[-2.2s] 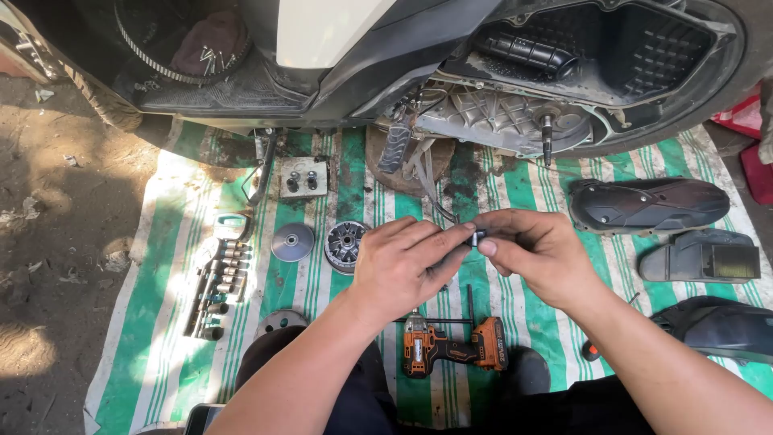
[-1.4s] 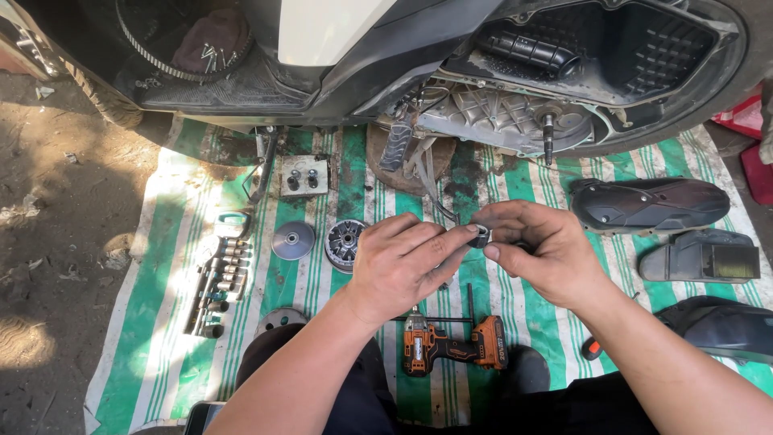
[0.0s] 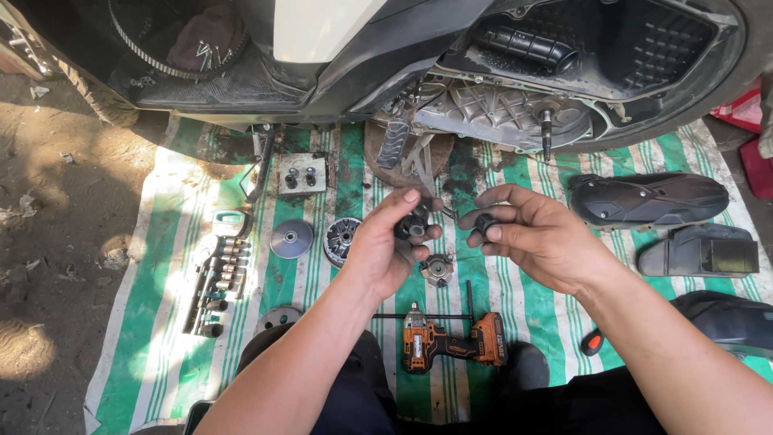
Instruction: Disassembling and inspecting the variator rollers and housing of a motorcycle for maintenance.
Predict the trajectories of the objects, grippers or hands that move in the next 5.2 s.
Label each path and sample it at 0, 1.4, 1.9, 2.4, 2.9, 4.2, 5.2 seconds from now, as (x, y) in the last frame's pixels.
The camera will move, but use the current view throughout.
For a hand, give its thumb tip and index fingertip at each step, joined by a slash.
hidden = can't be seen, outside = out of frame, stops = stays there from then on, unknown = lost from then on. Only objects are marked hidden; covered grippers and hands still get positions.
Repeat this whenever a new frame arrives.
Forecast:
handful of variator roller weights: (413, 222) (435, 242) (437, 245) (436, 250) (437, 251) (431, 247) (430, 248)
single black variator roller weight: (486, 225) (474, 232) stops
left hand: (414, 194)/(419, 192) (468, 247)/(466, 220) (465, 244)/(466, 221) stops
right hand: (493, 233)/(480, 202) (480, 248)/(480, 219) (482, 245)/(479, 216) (487, 240)/(474, 219) (492, 235)/(474, 220) (485, 248)/(479, 221) (484, 251)/(478, 223)

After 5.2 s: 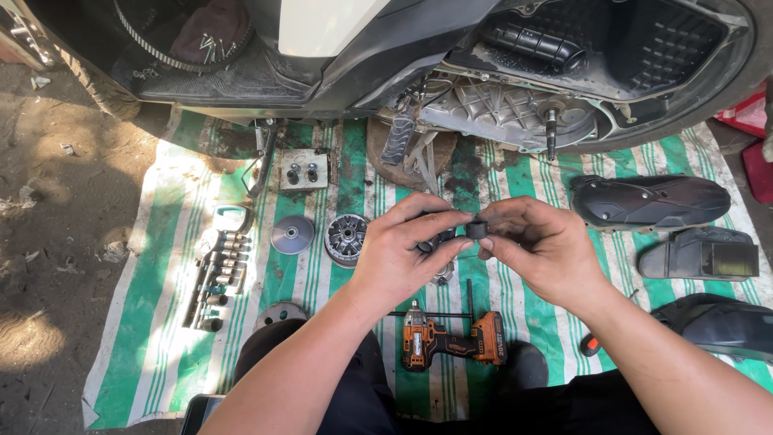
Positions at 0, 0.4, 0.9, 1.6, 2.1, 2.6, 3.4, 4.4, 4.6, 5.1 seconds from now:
handful of variator roller weights: (435, 242) (443, 246) (252, 160) (337, 276) (281, 265) (287, 282) stops
single black variator roller weight: (476, 228) (479, 233) (275, 138) hidden hidden hidden hidden hidden hidden hidden
left hand: (467, 235)/(468, 215) (467, 240)/(474, 223) (273, 153)/(268, 140) (360, 269)/(356, 271) (286, 260)/(287, 263) (290, 282)/(291, 279) (306, 282)/(296, 277) (294, 290)/(284, 284) (291, 286)/(289, 282) (293, 289)/(282, 281)
right hand: (488, 246)/(483, 218) (493, 240)/(484, 217) (488, 287)/(471, 275) (393, 292)/(384, 281) (392, 323)/(389, 319) (375, 341)/(374, 340) (376, 347)/(374, 348) (382, 350)/(381, 353) stops

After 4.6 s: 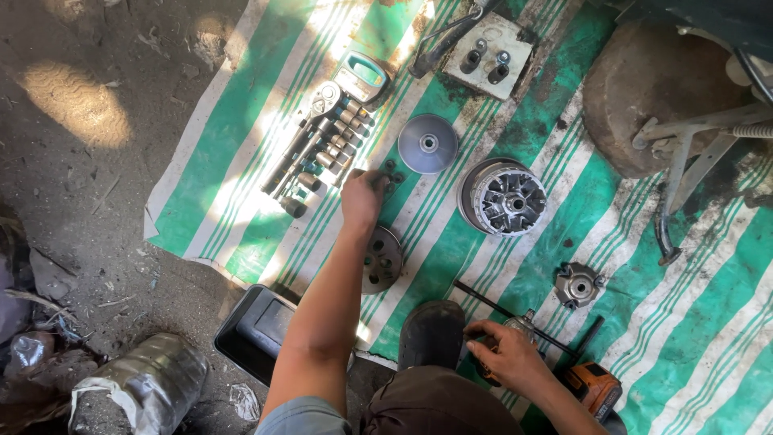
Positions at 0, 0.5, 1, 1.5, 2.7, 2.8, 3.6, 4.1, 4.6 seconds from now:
left hand: (384, 183)/(384, 176) (387, 189)/(377, 171) (369, 194)/(370, 174) (373, 193)/(371, 177) (383, 195)/(382, 183) (380, 200)/(378, 189) (399, 179)/(400, 174) stops

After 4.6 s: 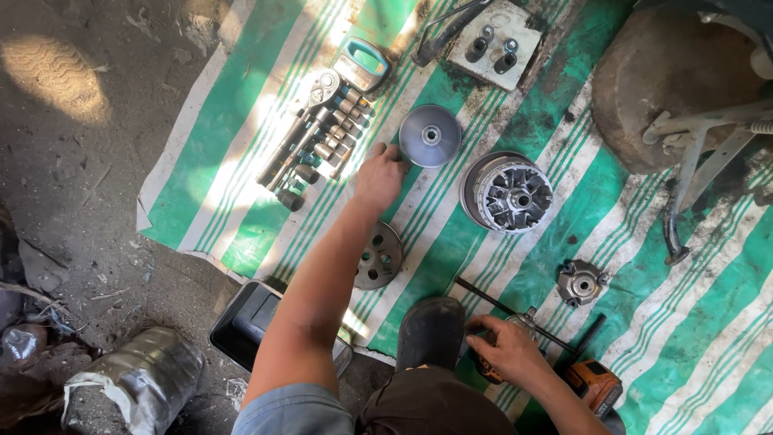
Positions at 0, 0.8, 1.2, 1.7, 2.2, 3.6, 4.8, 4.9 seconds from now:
handful of variator roller weights: hidden (393, 163) (389, 169) (391, 168) (389, 170) (391, 167) (408, 171) (408, 171)
left hand: (403, 171)/(406, 169) (389, 156)/(393, 140) (376, 158)/(382, 152) (386, 157)/(394, 152) (384, 157)/(388, 159) (403, 188)/(382, 160) (530, 232)/(521, 161) (531, 225)/(524, 168)
right hand: (472, 339)/(468, 334) (473, 331)/(468, 320) (473, 331)/(468, 322) (474, 331)/(469, 322) (473, 332)/(469, 323) (473, 334)/(470, 325) (503, 312)/(501, 297) (503, 307)/(503, 290)

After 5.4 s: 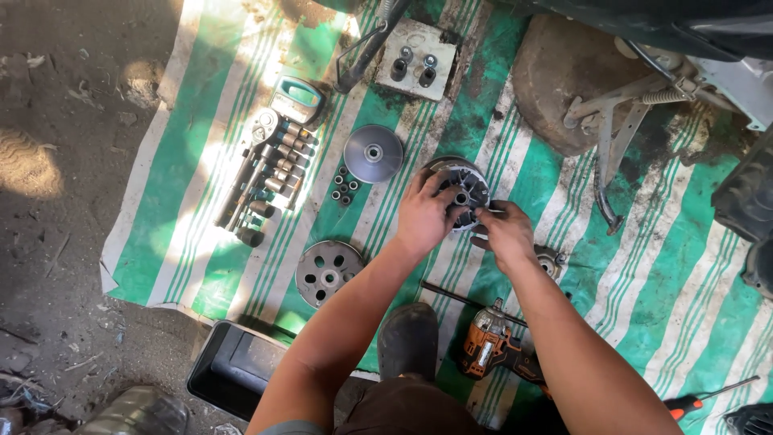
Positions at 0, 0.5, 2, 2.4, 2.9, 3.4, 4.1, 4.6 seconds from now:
silver variator housing: (460, 197) (492, 205) (632, 262) (618, 269) (590, 237) (594, 258) (553, 239) (464, 160)
left hand: (468, 207)/(462, 190) (496, 203)/(488, 183) (373, 198)/(365, 182) (380, 183)/(376, 163) (403, 179)/(477, 153) (420, 229)/(501, 168) (377, 178)/(468, 80) (396, 118)/(437, 49)
right hand: (479, 207)/(494, 203) (514, 215)/(516, 192) (702, 312)/(685, 265) (683, 314)/(659, 256) (627, 285)/(637, 229) (686, 318)/(606, 240) (508, 354)/(540, 113) (393, 264)/(475, 68)

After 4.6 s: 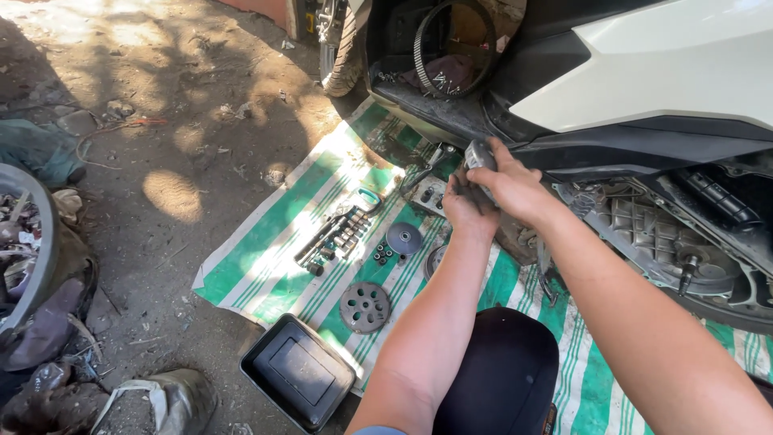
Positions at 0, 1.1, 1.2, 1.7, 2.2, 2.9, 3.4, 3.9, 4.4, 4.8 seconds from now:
silver variator housing: (482, 168) (609, 251) (645, 292) (658, 338) (647, 330) (638, 336) (626, 335) (632, 354) (637, 353) (615, 323)
left hand: (451, 173)/(469, 154) (386, 152)/(412, 130) (382, 150)/(402, 125) (369, 167)/(392, 148) (359, 184)/(393, 164) (163, 70)/(218, 46) (286, 283)/(313, 275) (336, 268)/(358, 267) (403, 223)/(436, 230) (482, 234)/(478, 239)
right hand: (466, 171)/(488, 141) (650, 245)/(616, 215) (692, 287)/(652, 256) (711, 342)/(671, 314) (694, 333)/(657, 303) (672, 325)/(636, 296) (662, 327)/(622, 304) (681, 362)/(638, 329) (685, 358)/(645, 324) (676, 339)/(629, 299)

